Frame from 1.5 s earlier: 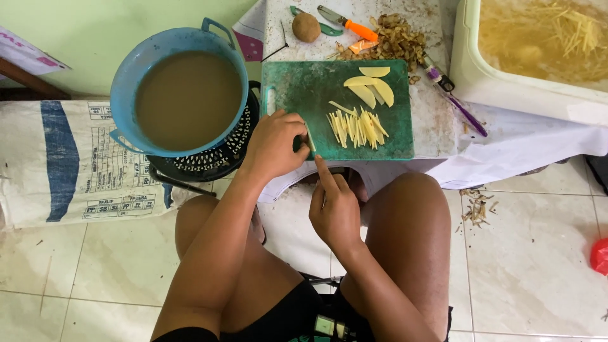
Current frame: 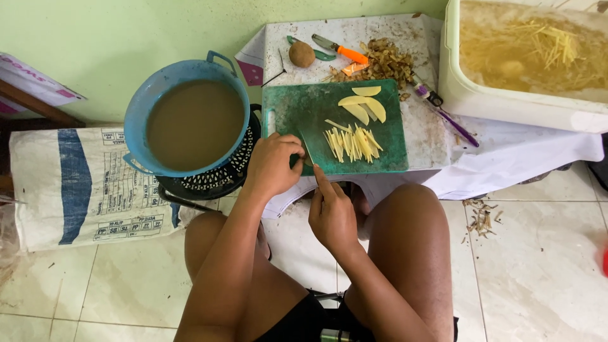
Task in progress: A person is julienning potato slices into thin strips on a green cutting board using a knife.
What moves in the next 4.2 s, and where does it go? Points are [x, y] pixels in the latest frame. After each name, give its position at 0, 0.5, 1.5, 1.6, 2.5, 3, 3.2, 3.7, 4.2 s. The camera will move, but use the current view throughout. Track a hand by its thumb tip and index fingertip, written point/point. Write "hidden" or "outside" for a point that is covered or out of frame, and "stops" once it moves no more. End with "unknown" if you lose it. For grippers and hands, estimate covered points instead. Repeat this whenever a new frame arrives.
kitchen knife with black handle: [312, 160] [313, 163] [315, 172] [316, 173] [324, 166] [344, 157] [325, 169] [329, 164] [310, 169]
left hand: [299, 160]/[303, 160] [298, 160]/[304, 160] [298, 163]/[304, 160] [300, 163]/[304, 160] [304, 163]/[306, 157] [303, 164]/[308, 140] [297, 163]/[297, 146] [301, 165]/[302, 163] [302, 163]/[303, 163]
right hand: [321, 194]/[316, 168] [323, 197]/[319, 172] [329, 206]/[321, 180] [333, 210]/[325, 183] [334, 198]/[326, 175] [352, 191]/[349, 165] [332, 197]/[329, 173] [337, 195]/[333, 172] [324, 201]/[316, 177]

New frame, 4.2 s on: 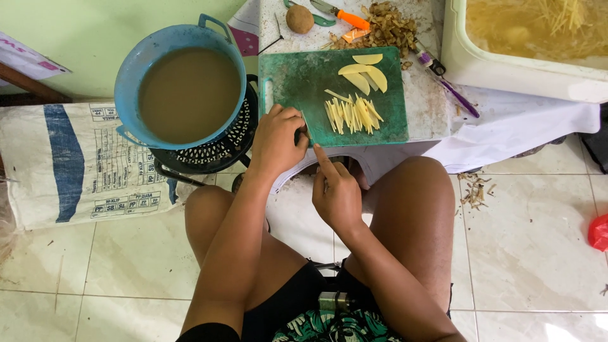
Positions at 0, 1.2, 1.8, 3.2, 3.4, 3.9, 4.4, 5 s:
kitchen knife with black handle: [311, 139] [311, 136] [310, 132] [318, 148] [317, 147] [307, 126] [316, 136] [350, 122]
left hand: [302, 134]/[303, 134] [301, 134]/[303, 132] [300, 134]/[302, 132] [296, 139]/[303, 131] [287, 139]/[302, 131] [287, 144]/[302, 131] [284, 144]/[302, 134] [290, 142]/[303, 135]
right hand: [324, 171]/[316, 147] [323, 173]/[316, 147] [321, 165]/[314, 140] [335, 197]/[328, 165] [333, 195]/[327, 162] [318, 161]/[312, 133] [331, 172]/[323, 146] [358, 158]/[356, 129]

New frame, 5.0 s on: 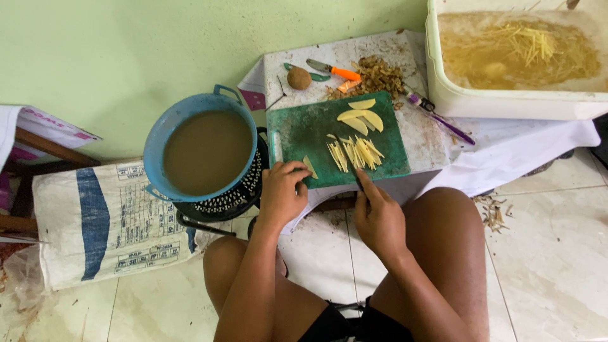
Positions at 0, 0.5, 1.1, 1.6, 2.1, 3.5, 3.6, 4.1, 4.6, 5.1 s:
kitchen knife with black handle: [352, 162] [321, 180] [317, 178] [317, 177] [318, 179] [318, 181] [316, 177] [321, 185] [313, 171] [327, 177]
left hand: [300, 186]/[311, 178] [302, 181]/[310, 176] [304, 173]/[310, 172] [305, 171]/[310, 173] [305, 173]/[310, 173] [304, 178]/[309, 176] stops
right hand: [365, 195]/[359, 169] [333, 211]/[325, 186] [331, 214]/[321, 187] [332, 214]/[322, 186] [333, 213]/[324, 187] [333, 216]/[324, 190] [329, 212]/[321, 184] [338, 222]/[329, 195] [324, 201]/[317, 175] [341, 210]/[333, 185]

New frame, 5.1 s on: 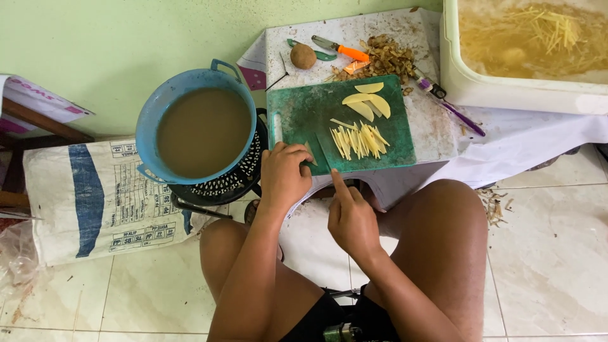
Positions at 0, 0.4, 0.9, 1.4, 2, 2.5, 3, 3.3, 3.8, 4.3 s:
kitchen knife with black handle: [329, 164] [347, 153] [342, 159] [349, 153] [359, 150] [337, 160] [317, 167] stops
right hand: [342, 200]/[334, 173] [360, 188]/[353, 161] [351, 193]/[343, 166] [359, 188]/[353, 161] [369, 184]/[363, 157] [348, 194]/[341, 167] [327, 203]/[321, 175] stops

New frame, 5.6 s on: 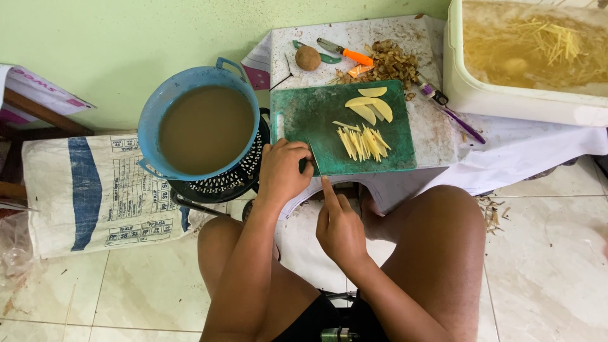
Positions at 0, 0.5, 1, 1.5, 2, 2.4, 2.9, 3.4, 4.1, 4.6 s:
kitchen knife with black handle: [318, 168] [317, 163] [319, 170] [343, 159] [333, 168] [343, 161] [321, 167] [319, 169] [319, 170] [316, 161]
right hand: [330, 208]/[325, 180] [325, 199]/[321, 172] [329, 206]/[324, 178] [354, 194]/[346, 167] [344, 199]/[336, 174] [350, 193]/[346, 167] [335, 200]/[326, 176] [332, 204]/[323, 178] [333, 204]/[323, 177] [327, 193]/[319, 167]

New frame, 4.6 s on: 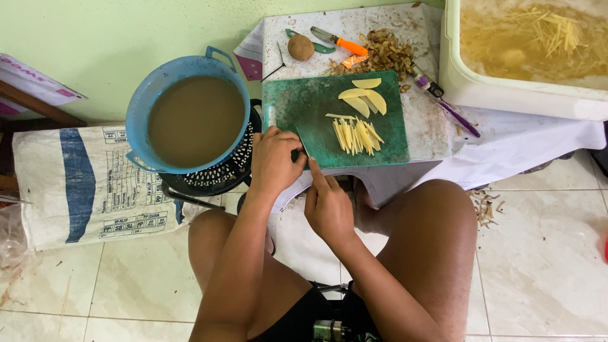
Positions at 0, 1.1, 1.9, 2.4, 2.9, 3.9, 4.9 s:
kitchen knife with black handle: [308, 155] [323, 157] [308, 160] [308, 160] [306, 155] [306, 166] [384, 144]
left hand: [302, 154]/[302, 154] [300, 154]/[302, 154] [295, 151]/[295, 149] [296, 150]/[297, 147] [297, 148]/[297, 147] [289, 143]/[291, 142] [321, 142]/[322, 139]
right hand: [318, 187]/[310, 161] [330, 193]/[326, 166] [321, 195]/[314, 169] [321, 196]/[313, 169] [316, 190]/[310, 162] [322, 202]/[314, 175] [392, 179]/[390, 152]

